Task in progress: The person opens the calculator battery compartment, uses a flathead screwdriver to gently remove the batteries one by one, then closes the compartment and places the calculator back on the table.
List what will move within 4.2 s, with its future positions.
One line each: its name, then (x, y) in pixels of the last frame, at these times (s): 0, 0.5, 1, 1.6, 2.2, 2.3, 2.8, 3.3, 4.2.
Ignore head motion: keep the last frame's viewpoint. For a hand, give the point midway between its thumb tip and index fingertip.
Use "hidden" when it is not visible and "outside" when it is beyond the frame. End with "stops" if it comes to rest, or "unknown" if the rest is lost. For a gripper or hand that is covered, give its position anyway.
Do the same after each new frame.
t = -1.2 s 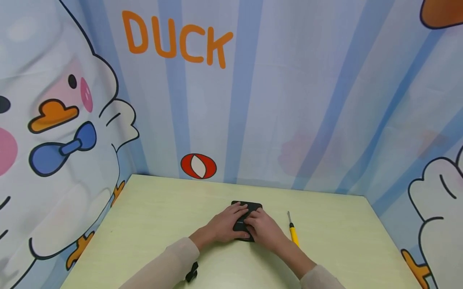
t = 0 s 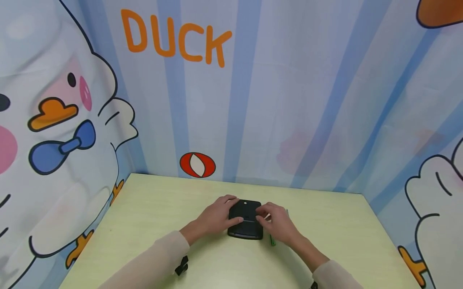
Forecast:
black calculator: (245, 219) (246, 219) (245, 219) (245, 219) (245, 219) (245, 220) (246, 215) (245, 211) (244, 205)
left hand: (240, 205) (233, 206) (231, 209) (232, 209) (232, 209) (232, 210) (232, 205) (231, 203) (230, 199)
right hand: (254, 210) (257, 209) (258, 211) (258, 213) (258, 213) (258, 213) (260, 209) (260, 206) (261, 201)

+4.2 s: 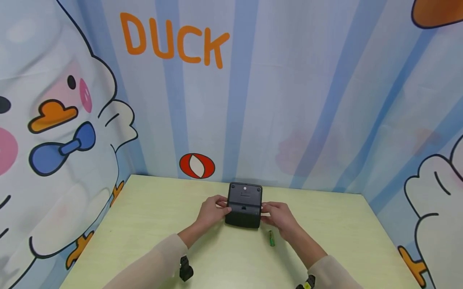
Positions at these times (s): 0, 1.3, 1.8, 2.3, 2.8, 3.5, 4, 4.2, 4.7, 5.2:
black calculator: (244, 206) (243, 201) (244, 200) (245, 198) (246, 196) (245, 199) stops
left hand: (229, 200) (227, 193) (227, 193) (227, 191) (228, 189) (227, 190) stops

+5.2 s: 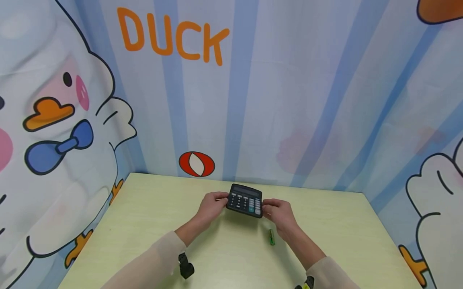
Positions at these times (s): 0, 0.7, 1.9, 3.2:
black calculator: (245, 201) (243, 203) (241, 211) (240, 213)
left hand: (228, 192) (227, 194) (226, 199) (229, 203)

